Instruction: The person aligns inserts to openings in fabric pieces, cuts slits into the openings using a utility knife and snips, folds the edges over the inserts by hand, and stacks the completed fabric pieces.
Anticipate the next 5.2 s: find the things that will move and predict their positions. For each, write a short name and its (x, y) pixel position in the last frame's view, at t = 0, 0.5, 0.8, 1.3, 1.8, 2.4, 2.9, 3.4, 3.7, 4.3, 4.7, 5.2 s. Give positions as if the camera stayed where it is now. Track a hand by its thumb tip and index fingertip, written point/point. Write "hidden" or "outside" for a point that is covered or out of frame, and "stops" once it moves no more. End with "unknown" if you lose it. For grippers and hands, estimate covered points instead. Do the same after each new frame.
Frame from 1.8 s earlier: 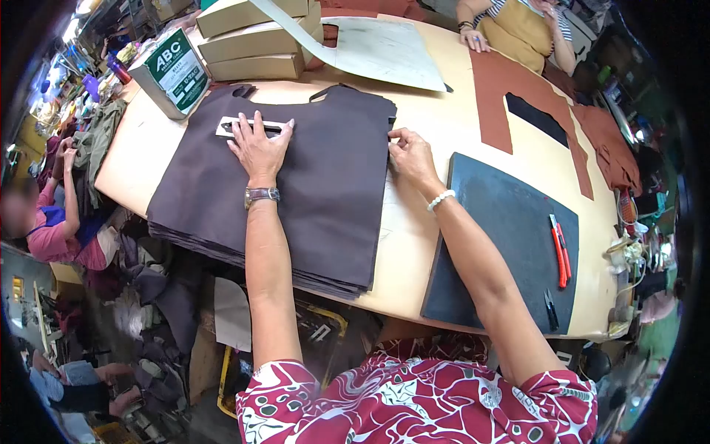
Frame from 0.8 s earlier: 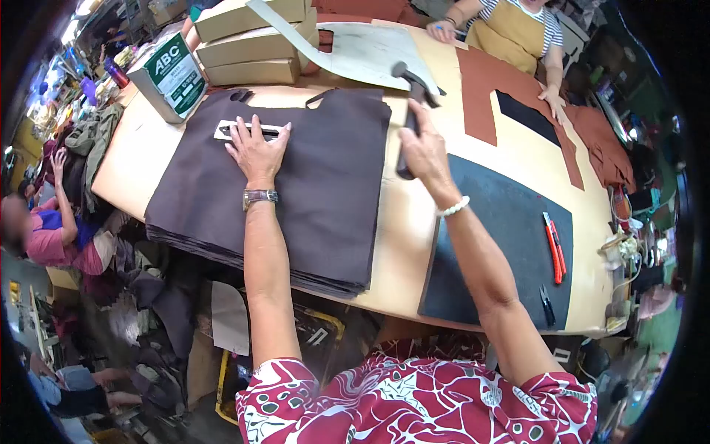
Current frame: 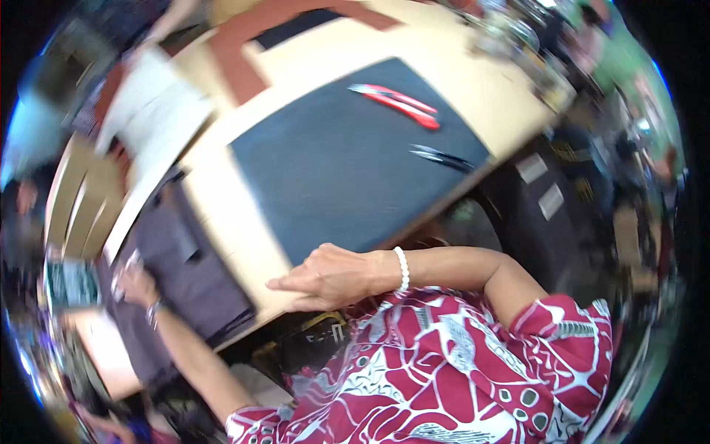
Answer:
dark brown fabric piece with white insert: hidden (539, 220) (539, 220) (539, 220) (543, 224) (502, 216) (355, 240) (287, 215) (263, 226) (272, 226) (276, 227) (283, 222)
black thread snips: (444, 159) (444, 159) (444, 159) (444, 159) (444, 159) (444, 159) (444, 159) (445, 160) (445, 161) (446, 162) (471, 142) (413, 160)
left hand: (134, 268)/(129, 260) (199, 187)/(158, 176) (413, 170)/(371, 138) (402, 169)/(362, 143) (404, 171)/(364, 143) (511, 202)/(486, 144) (265, 184)/(266, 157) (188, 109)/(170, 88) (368, 204)/(318, 168) (377, 213)/(335, 180) (383, 228)/(346, 193) (412, 227)/(370, 194)
right hand: (294, 308)/(274, 279) (509, 220)/(508, 215) (525, 199)/(528, 187) (525, 203)/(531, 201) (575, 198)/(579, 207) (543, 172)/(547, 171) (440, 238)/(451, 219) (375, 179)/(375, 164) (359, 175)/(348, 159) (449, 166)/(446, 141) (478, 153)/(482, 131) (428, 174)/(428, 151)

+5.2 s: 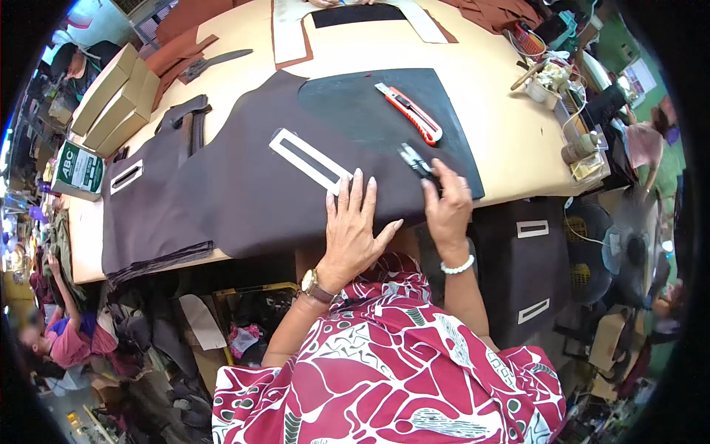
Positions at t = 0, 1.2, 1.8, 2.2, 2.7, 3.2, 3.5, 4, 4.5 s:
dark brown fabric piece with white insert: (288, 178) (278, 176) (278, 176) (278, 176) (278, 176) (278, 176) (278, 176) (308, 166) (309, 174)
red utility knife: (410, 113) (314, 150) (304, 148) (295, 134) (308, 145) (331, 163) (350, 173) (413, 105) (409, 112)
left hand: (396, 222)/(370, 179) (327, 183)/(278, 151) (327, 183)/(278, 150) (327, 183)/(280, 149) (329, 184)/(281, 149) (330, 184)/(281, 147) (323, 177)/(272, 144) (220, 153)/(215, 151) (243, 144)/(247, 148)
right hand: (429, 183)/(436, 162) (326, 159)/(315, 142) (326, 160)/(307, 143) (302, 136)/(295, 132) (327, 148)/(314, 143) (358, 164)/(335, 155) (380, 178)/(354, 167) (431, 110)/(435, 105) (421, 161)/(424, 151)

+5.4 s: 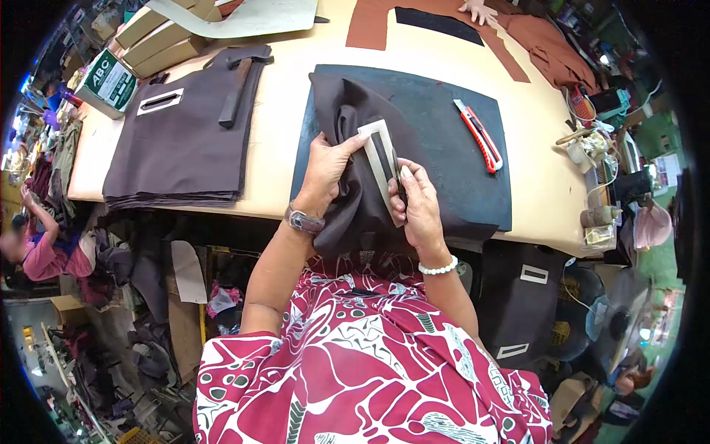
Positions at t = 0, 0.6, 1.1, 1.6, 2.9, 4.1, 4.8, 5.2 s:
dark brown fabric piece with white insert: (366, 172) (371, 178) (373, 178) (384, 171) (391, 176) (388, 167) (312, 107) (325, 128)
black thread snips: (401, 183) (402, 170) (403, 171) (411, 182) (421, 183) (461, 181) (529, 147) (468, 156)
left hand: (363, 133)/(355, 127) (374, 141)/(362, 138) (380, 140)/(376, 139) (388, 146)/(392, 148) (398, 148)/(398, 143) (386, 119)/(386, 109) (254, 52)/(257, 44) (355, 126)/(355, 114)
right hand: (405, 169)/(395, 164) (410, 161)/(409, 163) (411, 163)/(411, 164) (420, 175)/(417, 179) (428, 183)/(428, 182) (440, 188)/(438, 180) (530, 144)/(518, 133) (450, 147)/(434, 137)

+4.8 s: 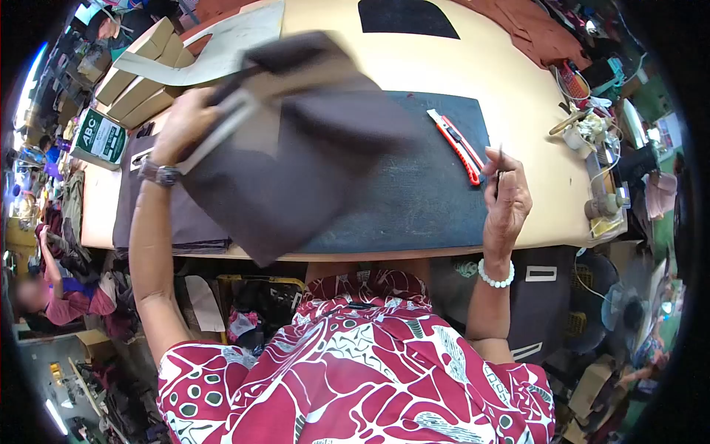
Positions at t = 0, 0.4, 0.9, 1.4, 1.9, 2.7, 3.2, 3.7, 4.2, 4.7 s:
dark brown fabric piece with white insert: (288, 144) (301, 168) (318, 195) (320, 193) (320, 194) (331, 198) (334, 192) (348, 202) (347, 216) (334, 211)
black thread snips: (498, 175) (434, 193) (369, 212) (363, 204) (364, 205) (377, 221) (379, 212) (426, 208) (463, 206) (463, 206)
left hand: (216, 111)/(219, 99) (321, 171)/(322, 156) (328, 174)/(324, 164) (335, 184)/(330, 172) (339, 188)/(336, 176) (348, 195)/(349, 191) (354, 193)/(355, 185) (362, 188)/(364, 177) (358, 201)/(360, 188) (317, 176)/(314, 163)
right hand: (502, 168)/(490, 154) (414, 184)/(398, 174) (371, 201)/(364, 208) (366, 193)/(368, 197) (365, 195)/(371, 197) (384, 203)/(384, 208) (386, 203)/(387, 208) (421, 198)/(425, 183) (368, 187)/(376, 186) (368, 223)/(373, 196)

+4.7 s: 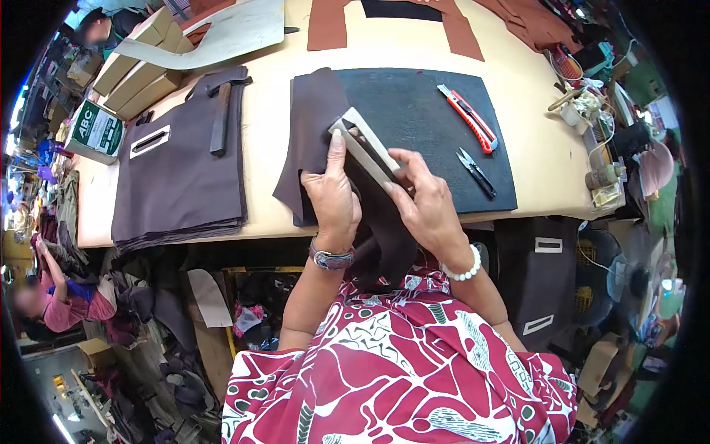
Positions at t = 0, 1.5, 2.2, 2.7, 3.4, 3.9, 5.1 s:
dark brown fabric piece with white insert: (355, 172) (344, 186) (335, 187) (324, 188) (277, 97) (357, 98) (384, 157)
left hand: (338, 136)/(333, 124) (376, 192)/(378, 185) (338, 190)/(322, 181) (337, 196)/(318, 198) (338, 95)/(295, 64) (409, 140)/(395, 103) (380, 208)/(365, 189)
right hand: (390, 184)/(394, 157) (404, 181)/(407, 151) (346, 181)/(346, 141) (316, 168)/(325, 146) outside (429, 50)/(432, 22) (415, 186)/(411, 172)

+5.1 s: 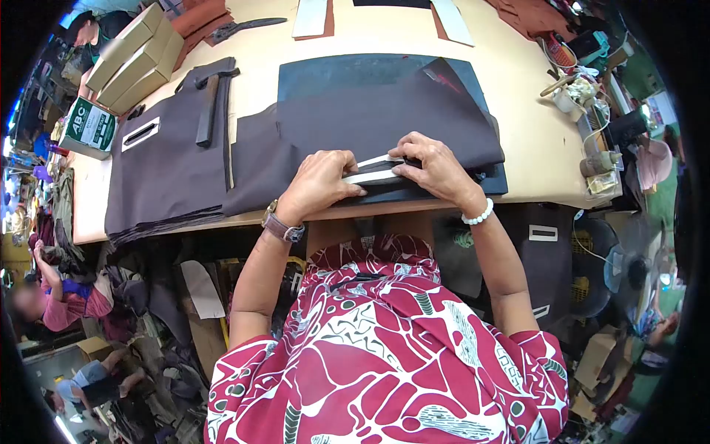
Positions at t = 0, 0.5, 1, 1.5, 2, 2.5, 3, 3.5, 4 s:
dark brown fabric piece with white insert: (366, 139) (365, 145) (362, 144) (355, 146) (352, 151) (343, 154) (346, 150) (211, 115) (160, 84)
left hand: (363, 191)/(347, 172) (367, 185)/(363, 177) (360, 183)/(362, 176) (332, 196)/(329, 190) (319, 202)/(312, 197) (318, 206)/(306, 197) (280, 116)/(274, 104) (124, 118)/(127, 111) (61, 63)/(65, 67)
right hand: (398, 168)/(394, 155) (403, 178)/(392, 158) (404, 166)/(403, 148) (387, 169)/(391, 134) (380, 171)/(386, 138) (326, 191)/(328, 155) (304, 98)/(309, 77) (308, 40)/(304, 35) outside

